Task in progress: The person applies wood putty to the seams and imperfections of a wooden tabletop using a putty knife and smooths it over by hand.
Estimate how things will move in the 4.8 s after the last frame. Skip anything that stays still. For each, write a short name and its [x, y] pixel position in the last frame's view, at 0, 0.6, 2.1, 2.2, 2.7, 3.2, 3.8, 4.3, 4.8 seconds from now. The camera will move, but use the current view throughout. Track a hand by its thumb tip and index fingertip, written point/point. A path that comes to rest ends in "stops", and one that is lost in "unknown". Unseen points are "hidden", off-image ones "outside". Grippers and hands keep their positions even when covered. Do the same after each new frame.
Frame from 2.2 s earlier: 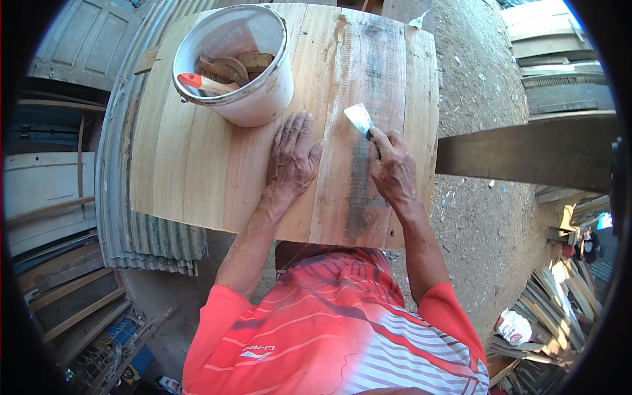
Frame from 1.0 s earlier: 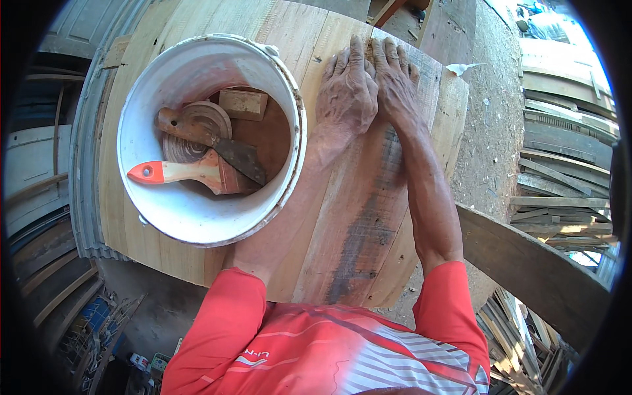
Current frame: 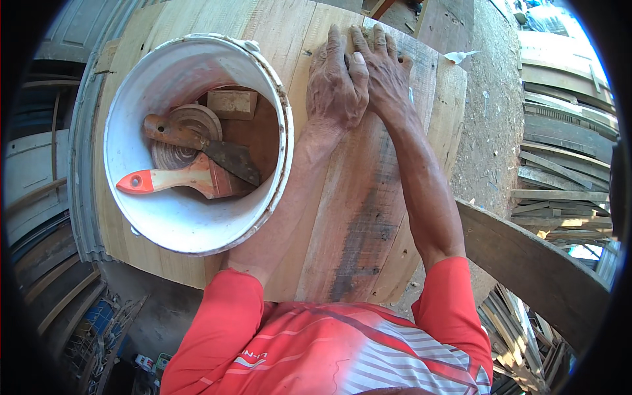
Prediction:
metal putty knife with dark handle: hidden [412, 110] hidden hidden hidden hidden hidden [384, 119] [367, 87]
left hand: [357, 58]/[332, 31] [354, 58]/[335, 32] [341, 56]/[327, 32] [341, 56]/[329, 32] [341, 55]/[332, 33] [339, 54]/[330, 33] [331, 51]/[323, 31] [332, 52]/[325, 32] [354, 63]/[345, 38]
right hand: [348, 59]/[359, 29] [354, 73]/[370, 46] [349, 60]/[362, 31] [349, 61]/[363, 33] [353, 58]/[374, 32] [354, 64]/[373, 36] [360, 94]/[377, 62] [388, 149]/[390, 123] [362, 113]/[365, 98]

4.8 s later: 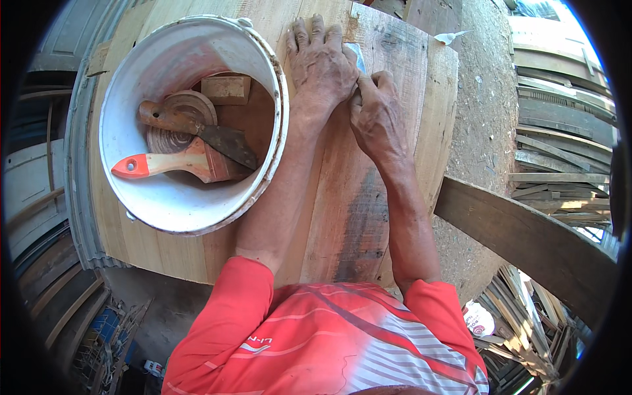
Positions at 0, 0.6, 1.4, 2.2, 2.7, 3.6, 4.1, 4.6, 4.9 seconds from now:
metal putty knife with dark handle: [359, 70] [358, 53] [384, 15] outside [408, 72] [347, 199] [342, 116] [340, 96] [344, 71]
left hand: [345, 47]/[335, 23] [343, 47]/[339, 23] [340, 44]/[329, 23] [341, 42]/[330, 24] [333, 36]/[327, 21] unknown
right hand: [355, 95]/[357, 80] [364, 80]/[361, 55] [404, 25]/[393, 19] [410, 1]/[392, 2] [419, 93]/[416, 77] [354, 219]/[357, 198] [340, 142]/[344, 119] [330, 126]/[338, 115] [330, 101]/[338, 92]

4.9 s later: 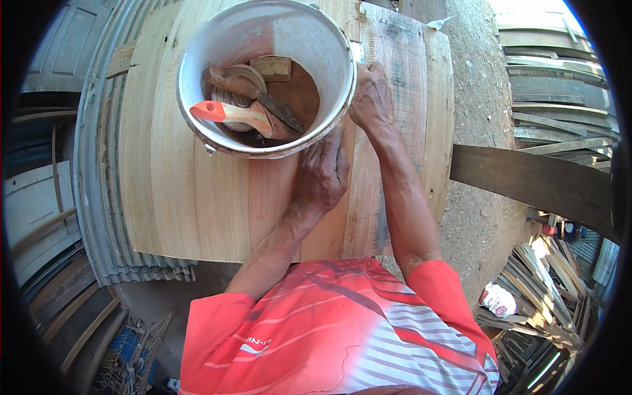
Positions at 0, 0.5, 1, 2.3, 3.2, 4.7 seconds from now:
metal putty knife with dark handle: [358, 57] [355, 36] [353, 25] [374, 3] [379, 3] [379, 6]
right hand: [350, 82]/[355, 75] [347, 53]/[355, 46] [346, 40]/[352, 34] [393, 1]/[393, 4] [401, 3]/[389, 1] [406, 10]/[392, 7]

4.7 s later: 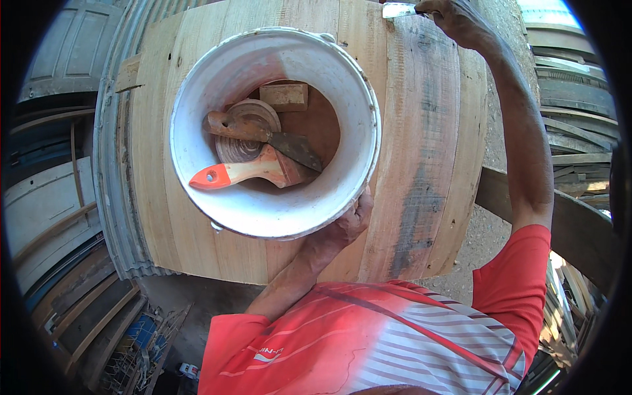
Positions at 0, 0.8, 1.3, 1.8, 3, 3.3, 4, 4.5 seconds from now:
metal putty knife with dark handle: [409, 10] [408, 10] [415, 23] [412, 15] [443, 55] stops
right hand: [440, 16]/[424, 12] [441, 18]/[420, 12] [434, 33]/[422, 24] [428, 27]/[419, 18] [373, 25]/[384, 4] [375, 24]/[388, 4] [377, 25]/[389, 6] [378, 20]/[388, 3]

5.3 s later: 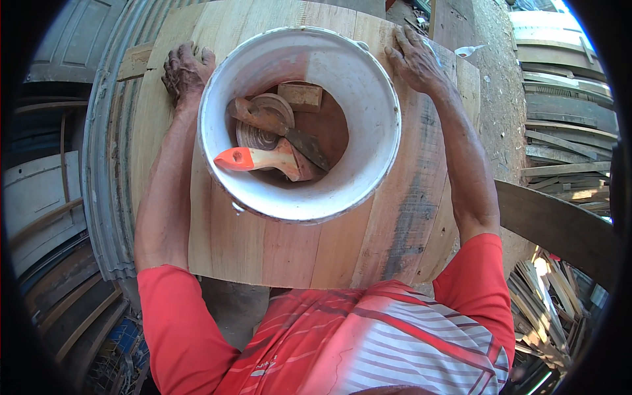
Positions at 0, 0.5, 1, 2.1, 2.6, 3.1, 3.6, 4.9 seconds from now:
left hand: [207, 52]/[190, 44] [198, 59]/[182, 52] [195, 60]/[182, 51] stops
right hand: [388, 48]/[399, 28] [383, 46]/[395, 23] [384, 46]/[390, 25] [384, 46]/[386, 25] [390, 48]/[393, 26] [390, 54]/[394, 32] [384, 57]/[396, 33] [374, 57]/[392, 31]

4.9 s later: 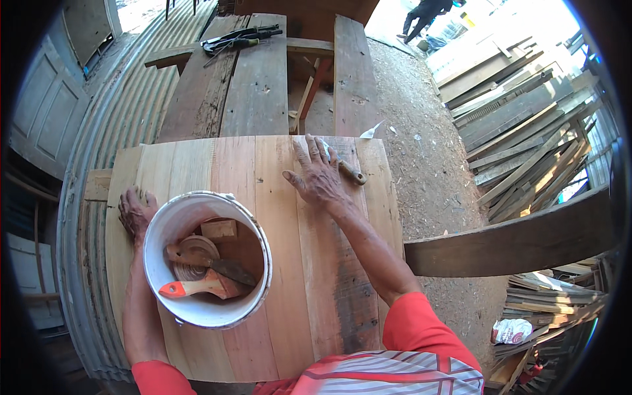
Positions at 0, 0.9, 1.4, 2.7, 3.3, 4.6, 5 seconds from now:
left hand: [144, 195]/[133, 187] [136, 201]/[125, 191] [139, 197]/[129, 185] [171, 184]/[158, 174] [173, 184]/[159, 175] [342, 347]/[348, 334] [368, 343]/[378, 323]
right hand: [285, 172]/[299, 142] [383, 245]/[393, 239] [388, 284]/[393, 284] [215, 237]/[221, 233] [225, 235]/[237, 234] [396, 330]/[395, 327] [382, 335]/[382, 332]

